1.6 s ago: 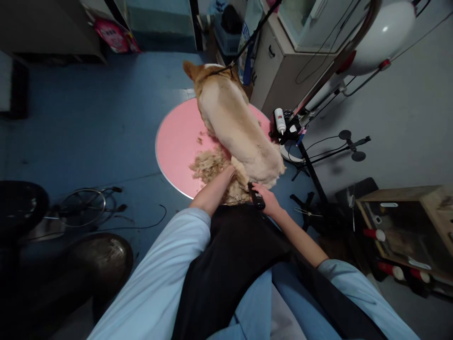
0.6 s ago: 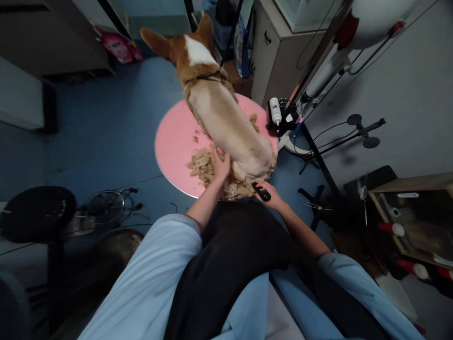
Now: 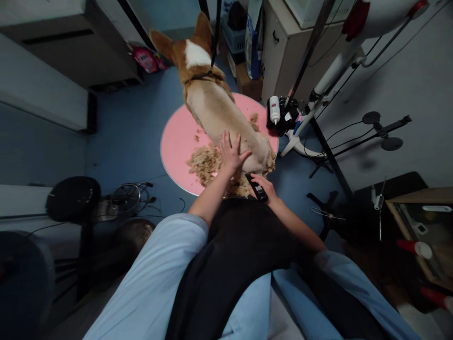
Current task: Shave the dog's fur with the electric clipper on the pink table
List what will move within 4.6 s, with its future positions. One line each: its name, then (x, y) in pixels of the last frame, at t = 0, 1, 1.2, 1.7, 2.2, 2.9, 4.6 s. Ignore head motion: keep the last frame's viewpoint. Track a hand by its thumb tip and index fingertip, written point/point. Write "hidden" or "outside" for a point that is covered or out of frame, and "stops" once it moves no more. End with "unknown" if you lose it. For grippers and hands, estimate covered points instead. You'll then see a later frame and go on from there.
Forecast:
black electric clipper: (257, 188) (258, 189) (258, 190) (260, 185) (261, 184) (271, 122) (269, 141)
left hand: (250, 152)/(239, 136) (245, 150)/(233, 139) (244, 150)/(230, 139) (238, 152)/(223, 143) (235, 155)/(219, 147) (250, 141)/(230, 130) (247, 146)/(223, 144)
right hand: (250, 189)/(248, 182) (253, 188)/(251, 182) (253, 190)/(251, 185) (256, 189)/(252, 184) (258, 187)/(254, 183) (263, 128)/(262, 125) (264, 146)/(260, 146)

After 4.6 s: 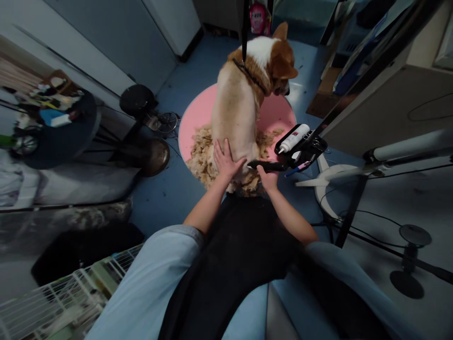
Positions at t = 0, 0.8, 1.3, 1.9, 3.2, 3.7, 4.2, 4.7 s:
black electric clipper: (267, 166) (253, 183) (246, 188) (244, 192) (266, 123) (263, 130) (265, 130) (265, 127)
left hand: (245, 155)/(225, 138) (235, 146)/(219, 133) (235, 147)/(222, 131) (236, 147)/(222, 130) (236, 113)/(213, 97) (231, 108)/(212, 93) (228, 105)/(211, 97) (228, 104)/(212, 98)
right hand: (256, 167)/(257, 163) (245, 182)/(251, 177) (237, 186)/(246, 183) (234, 189)/(243, 185) (258, 123)/(260, 122) (256, 128)/(257, 128) stops

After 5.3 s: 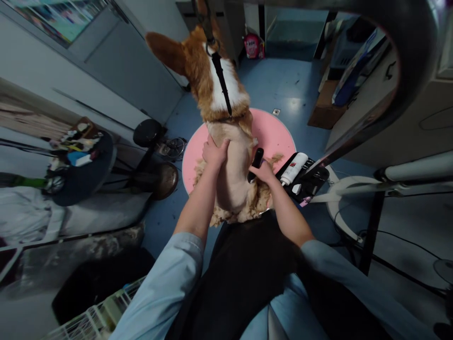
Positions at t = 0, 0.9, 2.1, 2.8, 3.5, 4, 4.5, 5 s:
black electric clipper: (256, 164) (263, 118) (262, 135) (260, 151) (259, 156) (259, 159) (262, 161) (261, 157)
left hand: (227, 141)/(210, 136) (235, 145)/(214, 131) (228, 144)/(207, 131) (220, 139)/(204, 126) (214, 133)/(205, 127) (213, 134)/(205, 129) (214, 134)/(204, 128) (225, 140)/(209, 129)
right hand: (249, 165)/(255, 165) (253, 116)/(258, 119) (255, 134)/(258, 136) (256, 147)/(256, 149) unknown

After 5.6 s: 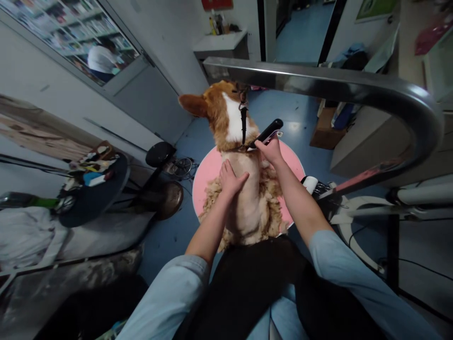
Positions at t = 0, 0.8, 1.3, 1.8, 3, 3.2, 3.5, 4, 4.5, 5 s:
black electric clipper: (266, 133) (263, 129) (265, 139) (267, 144) (267, 173) (260, 193) (261, 172) (261, 172) (248, 181) (252, 172)
left hand: (246, 174)/(226, 160) (249, 174)/(229, 160) (249, 173)/(229, 159) (246, 170)/(228, 158) (248, 173)/(231, 158) (243, 166)/(232, 163) (245, 163)/(232, 160) (252, 162)/(237, 155) (258, 162)/(246, 153) (253, 167)/(249, 154)
right hand: (254, 142)/(261, 136) (250, 141)/(258, 134) (256, 145)/(262, 139) (258, 151)/(265, 147) (256, 183)/(265, 177) (250, 201)/(258, 192) (249, 183)/(260, 176) (245, 182)/(257, 177) (236, 192)/(249, 182) (241, 182)/(248, 174)

